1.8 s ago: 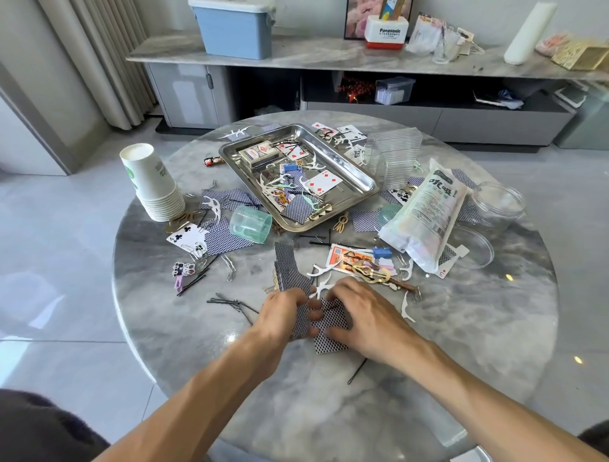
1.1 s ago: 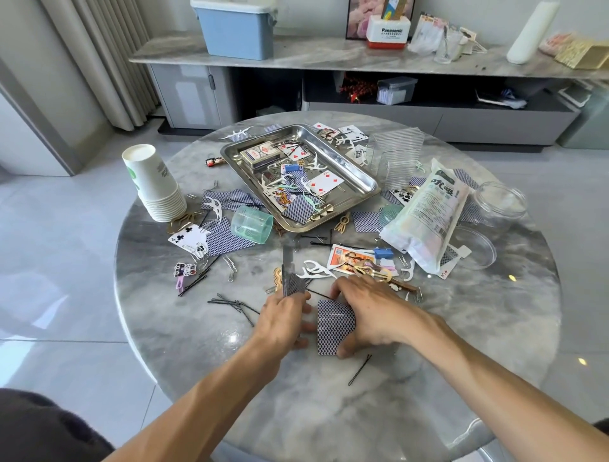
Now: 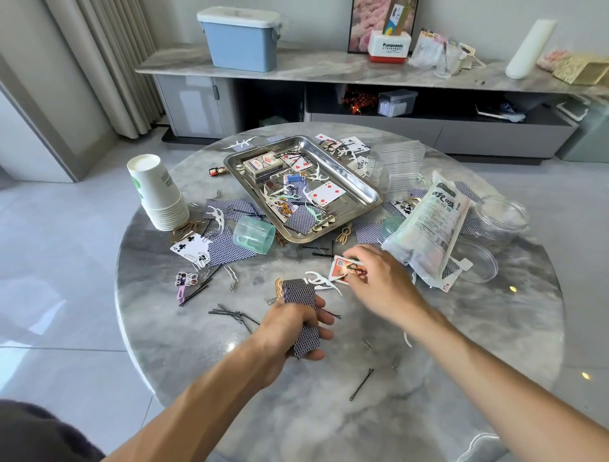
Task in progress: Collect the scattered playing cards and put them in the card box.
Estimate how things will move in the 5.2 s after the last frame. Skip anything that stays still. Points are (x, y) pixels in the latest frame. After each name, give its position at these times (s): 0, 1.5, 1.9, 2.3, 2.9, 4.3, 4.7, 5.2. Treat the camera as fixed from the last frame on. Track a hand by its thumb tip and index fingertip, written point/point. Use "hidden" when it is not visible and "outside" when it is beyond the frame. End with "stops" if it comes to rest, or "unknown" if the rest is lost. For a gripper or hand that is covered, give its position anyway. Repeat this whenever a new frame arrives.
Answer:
stack of blue-backed playing cards: (302, 314) (197, 290) (177, 281) (165, 280) (176, 278) (127, 270) (140, 266) (175, 273)
translucent green plastic container: (254, 235) (234, 240) (256, 248) (276, 255) (305, 265) stops
bunch of blue-backed playing cards: (226, 250) (226, 250) (226, 250) (227, 243) (241, 243) hidden hidden hidden
left hand: (314, 324)/(325, 307) (222, 288)/(222, 272) (204, 286)/(204, 267) (193, 281)/(190, 264) (203, 281)/(200, 264) (161, 269)/(151, 254) (170, 263)/(163, 255) (186, 250)/(197, 249)
right hand: (348, 274)/(342, 254) (251, 247)/(218, 213) (271, 263)/(258, 244) (215, 265)/(207, 222) (239, 246)/(222, 213) (192, 269)/(223, 242) (201, 241)/(210, 240) (209, 241)/(201, 235)

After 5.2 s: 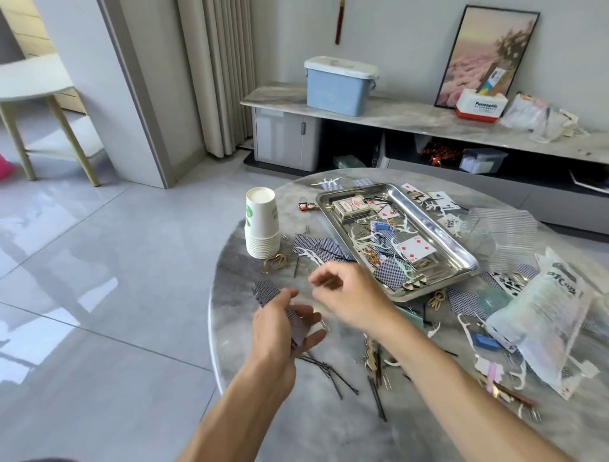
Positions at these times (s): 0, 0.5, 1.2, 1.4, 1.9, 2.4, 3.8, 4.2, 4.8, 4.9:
stack of blue-backed playing cards: (281, 312) (268, 305) (279, 307) (280, 306) (284, 309) (300, 291) (508, 402) (440, 446) (417, 242) (408, 234)
overlapping blue-backed playing cards: (319, 248) (316, 252) (336, 261) (344, 258) (353, 270) (354, 272) hidden hidden hidden hidden
left hand: (295, 291)/(304, 291) (277, 283)/(286, 284) (290, 284)/(299, 286) (290, 285)/(300, 287) (297, 288)/(306, 290) (333, 289)/(336, 291) (405, 360)/(422, 312) (402, 340)/(414, 317) (365, 225)/(371, 217) (361, 216)/(366, 205)
right hand: (314, 285)/(307, 277) (314, 262)/(317, 236) (321, 247)/(343, 253) (327, 241)/(354, 252) (341, 238)/(369, 261) (353, 246)/(377, 276) (487, 394)/(499, 381) (413, 439)/(427, 413) (409, 229)/(417, 227) (404, 220)/(407, 221)

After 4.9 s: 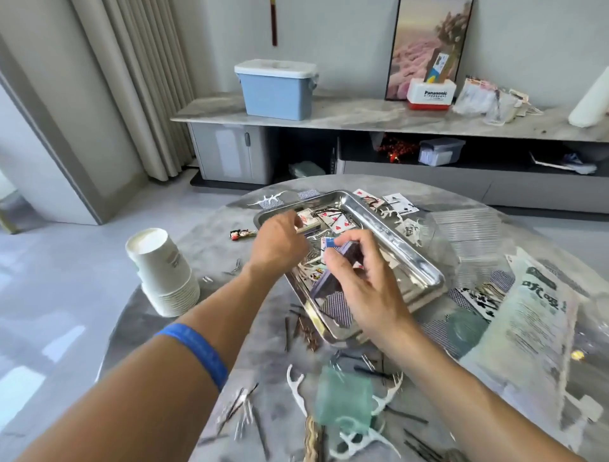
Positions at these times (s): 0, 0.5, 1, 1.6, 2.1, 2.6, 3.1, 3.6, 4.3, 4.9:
stack of blue-backed playing cards: (335, 270) (362, 260) outside (561, 366) (556, 359) (561, 389) (570, 383) (574, 371) (588, 380) (494, 418)
playing card box: (306, 222) (319, 215) (434, 327) (433, 411) (439, 417) (443, 428) (447, 428) outside outside (447, 429)
left hand: (295, 240)/(301, 226) (317, 230)/(320, 199) (451, 391)/(469, 275) outside/(465, 363) outside/(463, 361) outside/(475, 377) outside/(473, 381) outside/(514, 449) outside/(502, 438) outside/(485, 420)
right hand: (327, 252)/(335, 251) (360, 241)/(360, 247) outside/(606, 210) (605, 317)/(524, 288) (589, 310)/(520, 284) (566, 354)/(520, 303) (595, 349)/(536, 299) (583, 345)/(540, 302) outside/(547, 302) (501, 370)/(433, 334)

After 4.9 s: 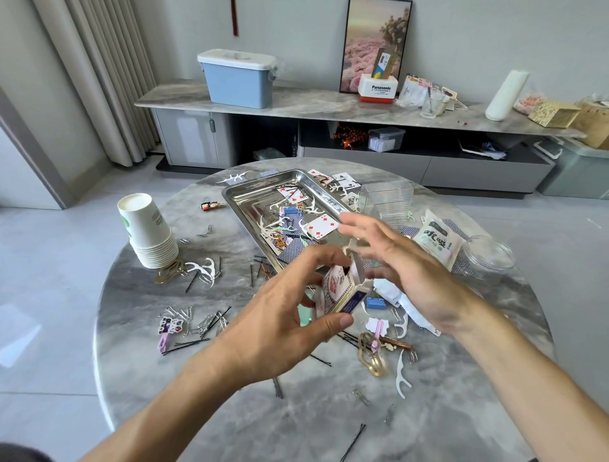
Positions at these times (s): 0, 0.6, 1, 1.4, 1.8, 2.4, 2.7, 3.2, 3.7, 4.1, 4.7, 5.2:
playing card box: (343, 293) (317, 389) stops
small stack of blue-backed playing cards: hidden (299, 250) (299, 250) (301, 248) (285, 229) (230, 226) (219, 217) (222, 217) (232, 217) (256, 213) (243, 212) (238, 216)
blue-backed playing card: hidden (358, 271) (358, 271) (357, 281) (369, 262) hidden hidden hidden hidden hidden hidden hidden
face playing card: hidden (278, 244) (278, 244) (278, 244) (278, 244) (278, 244) (278, 244) (278, 244) (278, 244) (278, 244) (278, 244) (290, 258)
left hand: (352, 317)/(345, 263) (343, 354)/(332, 328) (295, 246)/(291, 244) (300, 263)/(292, 247) (279, 243)/(277, 227) (232, 224)/(247, 225) (222, 219)/(238, 214) (226, 219)/(240, 215) (236, 220)/(250, 216) (258, 188)/(278, 205) (245, 208)/(258, 204) (244, 219)/(255, 209)
right hand: (355, 240)/(330, 234) (356, 301)/(363, 304) (358, 286)/(356, 264) (355, 300)/(354, 268) (360, 252)/(362, 249) (286, 237)/(286, 237) (278, 226)/(298, 222) (276, 236)/(300, 217) (283, 219)/(295, 216) (256, 193)/(261, 204) (279, 217)/(281, 226) (283, 259)/(299, 242)

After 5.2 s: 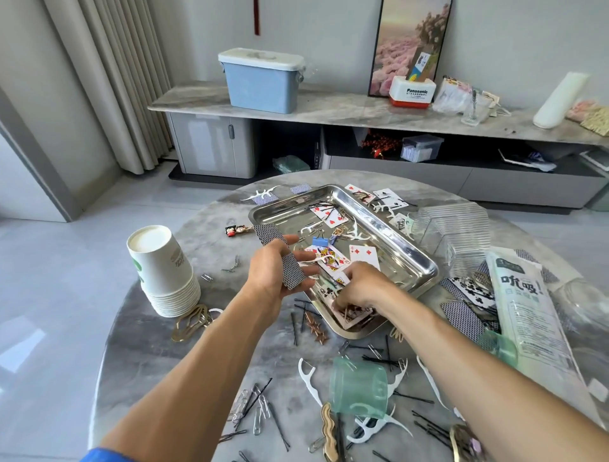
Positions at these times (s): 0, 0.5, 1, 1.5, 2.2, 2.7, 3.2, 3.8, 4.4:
small stack of blue-backed playing cards: (282, 255) (307, 248) (274, 251) (286, 254) (297, 259) (316, 252) (471, 335) outside outside
face playing card: (344, 307) (337, 245) hidden hidden hidden hidden hidden hidden hidden
diamonds playing card: (364, 256) hidden hidden hidden (361, 256) (362, 232) hidden hidden hidden
left hand: (287, 256)/(299, 242) (339, 277)/(333, 266) (288, 260)/(301, 247) (298, 263)/(305, 253) (303, 259)/(320, 252) (341, 241)/(343, 258) (475, 358)/(487, 359) outside outside
right hand: (331, 304)/(347, 280) (316, 245)/(337, 258) (326, 259)/(340, 256) (340, 260)/(350, 260) (347, 272)/(373, 261) (366, 244)/(364, 248) (499, 368)/(491, 306) outside outside

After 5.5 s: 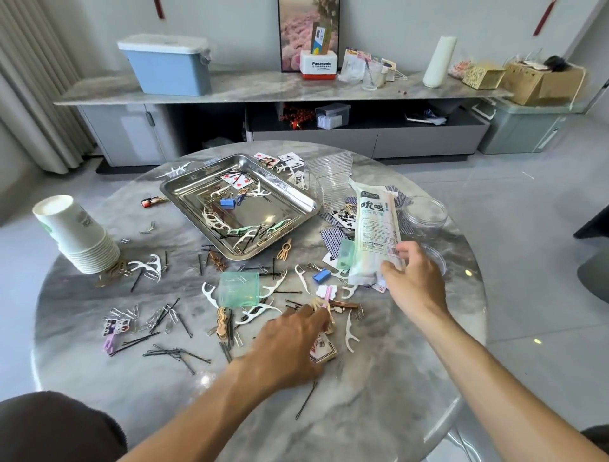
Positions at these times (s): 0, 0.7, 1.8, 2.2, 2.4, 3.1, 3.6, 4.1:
plastic bag of straws: (375, 234) (373, 239) (182, 235) (168, 255) (157, 248) stops
steel tray: (240, 205) (240, 205) (240, 202) (249, 213) (250, 220) stops
hearts playing cards: (237, 180) (237, 180) (237, 180) (237, 180) (237, 180) (253, 193) (252, 215) (256, 219)
left hand: (327, 359)/(328, 320) (318, 299)/(310, 292) (178, 259)/(167, 258) (166, 291)/(157, 261) (203, 264)/(204, 240) (268, 205)/(259, 217) (258, 228)/(237, 219) (249, 233)/(242, 215)
right hand: (382, 262)/(392, 250) (380, 256)/(386, 253) (284, 254)/(257, 230) (255, 269)/(256, 265) (260, 280)/(263, 277) (275, 236)/(267, 231) (282, 244)/(267, 232) (317, 222)/(307, 221)

